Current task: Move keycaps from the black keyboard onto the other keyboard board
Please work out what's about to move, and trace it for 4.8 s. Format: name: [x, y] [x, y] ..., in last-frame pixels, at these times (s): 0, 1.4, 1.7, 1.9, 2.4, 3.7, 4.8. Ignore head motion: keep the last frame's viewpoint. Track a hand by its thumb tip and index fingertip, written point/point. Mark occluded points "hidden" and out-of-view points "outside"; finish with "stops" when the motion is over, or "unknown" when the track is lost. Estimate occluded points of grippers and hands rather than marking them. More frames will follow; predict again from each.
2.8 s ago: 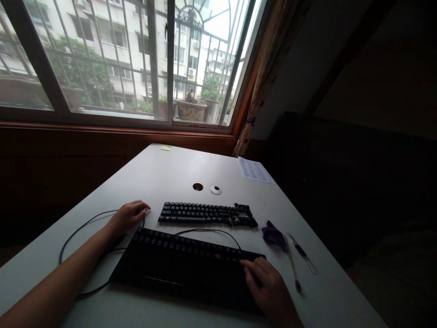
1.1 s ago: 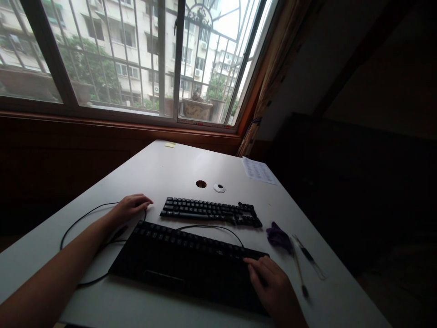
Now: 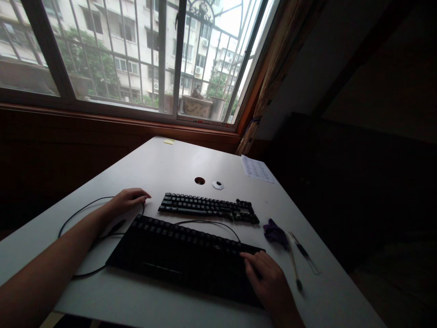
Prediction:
left hand: [148, 198]/[150, 200] [153, 210]/[155, 210] [155, 223]/[161, 219] [155, 231]/[164, 223] stops
right hand: [249, 261]/[241, 257] [248, 261]/[240, 256] [248, 260]/[240, 255] [248, 261]/[241, 255] [266, 256]/[261, 250] [239, 199]/[236, 197] [237, 198]/[234, 195]

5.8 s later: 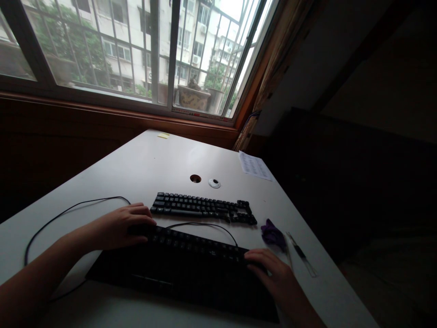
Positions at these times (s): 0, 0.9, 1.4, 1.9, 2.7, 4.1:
right hand: [251, 263]/[246, 260] [251, 264]/[246, 260] [251, 268]/[244, 263] [250, 269]/[247, 271] [257, 273]/[247, 263] [248, 204]/[242, 199]

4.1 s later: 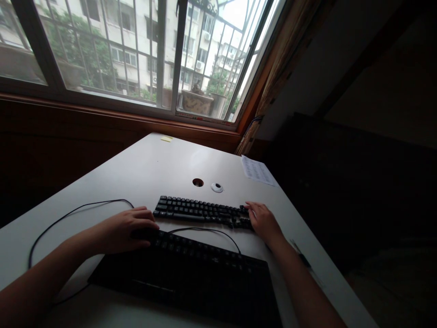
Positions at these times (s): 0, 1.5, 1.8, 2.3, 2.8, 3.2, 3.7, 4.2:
black keycap: [242, 207] [242, 204] [241, 203] [241, 198] [245, 211] [245, 225] [253, 240] [256, 255]
right hand: [251, 210]/[245, 204] [244, 203]/[240, 201] [241, 204]/[238, 204] [241, 200]/[239, 199] [245, 215]/[246, 210] [248, 229]/[246, 223] [249, 243]/[250, 235] [248, 258]/[254, 255]

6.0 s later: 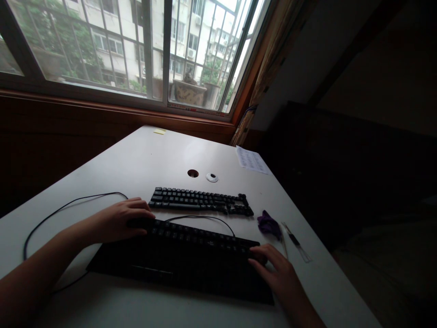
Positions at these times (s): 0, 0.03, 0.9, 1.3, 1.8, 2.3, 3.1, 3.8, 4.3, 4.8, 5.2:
right hand: [252, 258]/[251, 253] [252, 258]/[252, 254] [257, 254]/[258, 251] [255, 256]/[252, 254] [257, 259]/[252, 257] [254, 257]/[252, 254] [255, 260]/[250, 257] [261, 259]/[254, 253] [259, 261]/[251, 252] stops

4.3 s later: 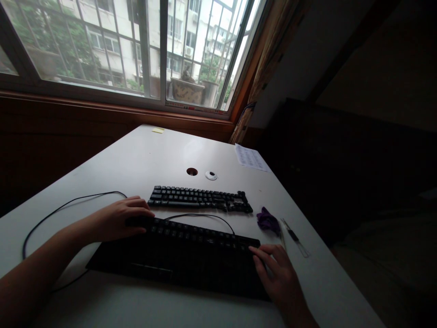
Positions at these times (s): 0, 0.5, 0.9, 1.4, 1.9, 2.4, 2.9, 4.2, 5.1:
right hand: [258, 257]/[250, 248] [257, 257]/[248, 251] [256, 256]/[249, 254] [253, 255]/[252, 263] [258, 256]/[251, 253] [258, 256]/[250, 252] [261, 255]/[254, 253] [258, 257]/[251, 253] [259, 256]/[251, 252]

